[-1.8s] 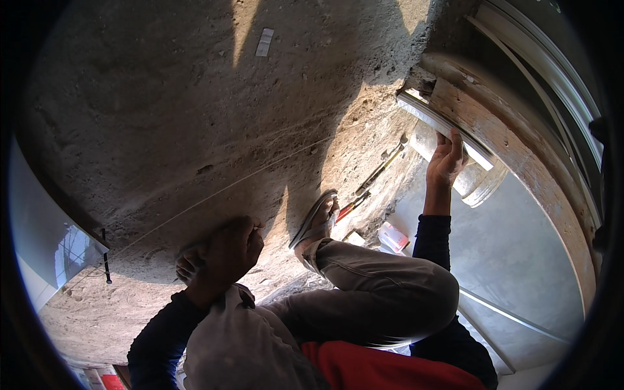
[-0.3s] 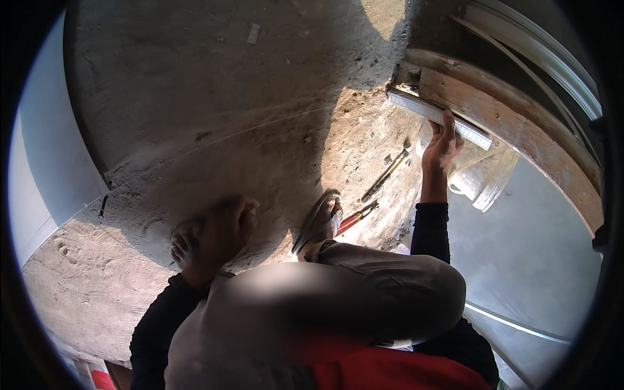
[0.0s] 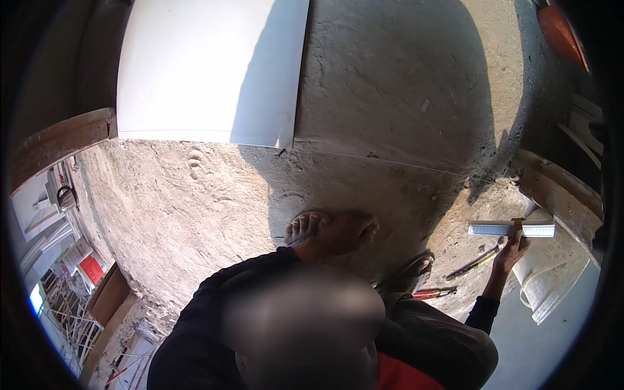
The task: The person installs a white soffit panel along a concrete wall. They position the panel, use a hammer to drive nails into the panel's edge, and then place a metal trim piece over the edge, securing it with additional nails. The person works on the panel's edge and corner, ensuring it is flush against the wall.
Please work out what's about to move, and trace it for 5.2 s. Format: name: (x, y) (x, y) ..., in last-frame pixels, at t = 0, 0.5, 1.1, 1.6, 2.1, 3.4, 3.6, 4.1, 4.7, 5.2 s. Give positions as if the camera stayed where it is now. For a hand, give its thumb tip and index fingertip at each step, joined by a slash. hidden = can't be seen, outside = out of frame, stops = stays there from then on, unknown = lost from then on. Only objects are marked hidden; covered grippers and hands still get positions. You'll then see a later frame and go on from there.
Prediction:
metal try square: (511, 230) (471, 209) (464, 243) (465, 239) (465, 239) (465, 239) (465, 239) (465, 239) (465, 239) hidden
large white square tile panel: (210, 63) (210, 63) (210, 63) (210, 63) (210, 63) (213, 35) (214, 35) (213, 34) (223, 29) (213, 32)
left hand: (373, 232)/(372, 226) (312, 203)/(311, 196) (218, 192)/(215, 188) (183, 145)/(197, 137) (189, 142)/(202, 138) (182, 121)/(192, 129) (176, 121)/(188, 127) stops
right hand: (519, 223)/(516, 220) (461, 221)/(470, 213) (461, 246)/(476, 238) (480, 265)/(491, 255) (496, 109)/(501, 75) outside outside outside outside outside

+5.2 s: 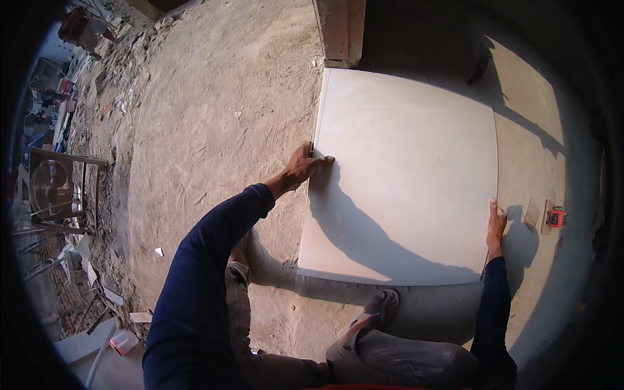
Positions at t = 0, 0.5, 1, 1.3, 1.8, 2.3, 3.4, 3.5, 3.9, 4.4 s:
right hand: (492, 201)/(489, 213) (494, 200)/(490, 210) (495, 198)/(491, 209) (495, 200)/(493, 206) (495, 200)/(492, 207) (496, 195)/(493, 207) (497, 193)/(494, 201) (498, 193)/(495, 198) (495, 197)/(494, 207) (494, 198)/(495, 207)

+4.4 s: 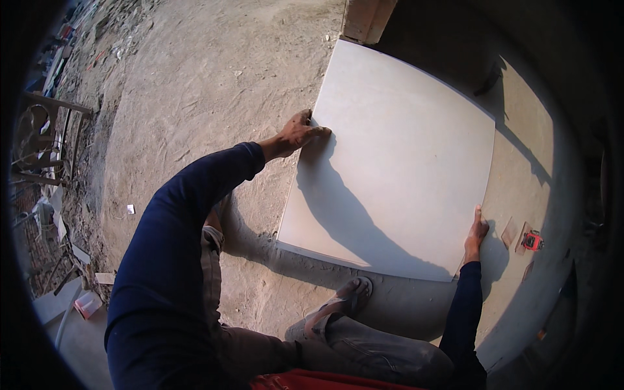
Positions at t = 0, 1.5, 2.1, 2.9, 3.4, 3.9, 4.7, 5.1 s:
large white square tile panel: (398, 161) (394, 174) (397, 172) (398, 162) (396, 168) (394, 180) (392, 176) (391, 174)

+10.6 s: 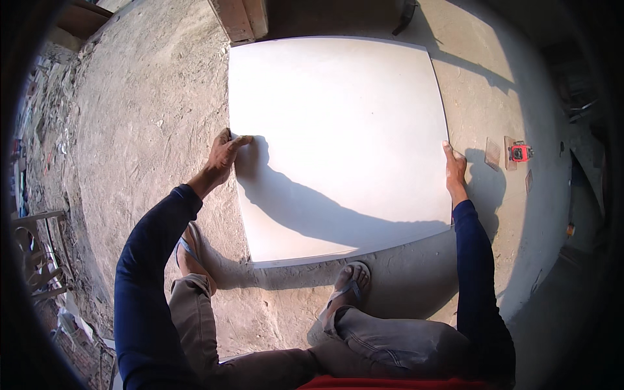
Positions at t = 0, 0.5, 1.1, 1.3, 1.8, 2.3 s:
large white square tile panel: (339, 144) (340, 142) (340, 143) (340, 143) (340, 146) (351, 141)
left hand: (249, 137)/(246, 134) (250, 137)/(247, 135) (250, 137)/(245, 138) (250, 137)/(245, 140) (245, 139)/(240, 145) (231, 139)/(237, 147)

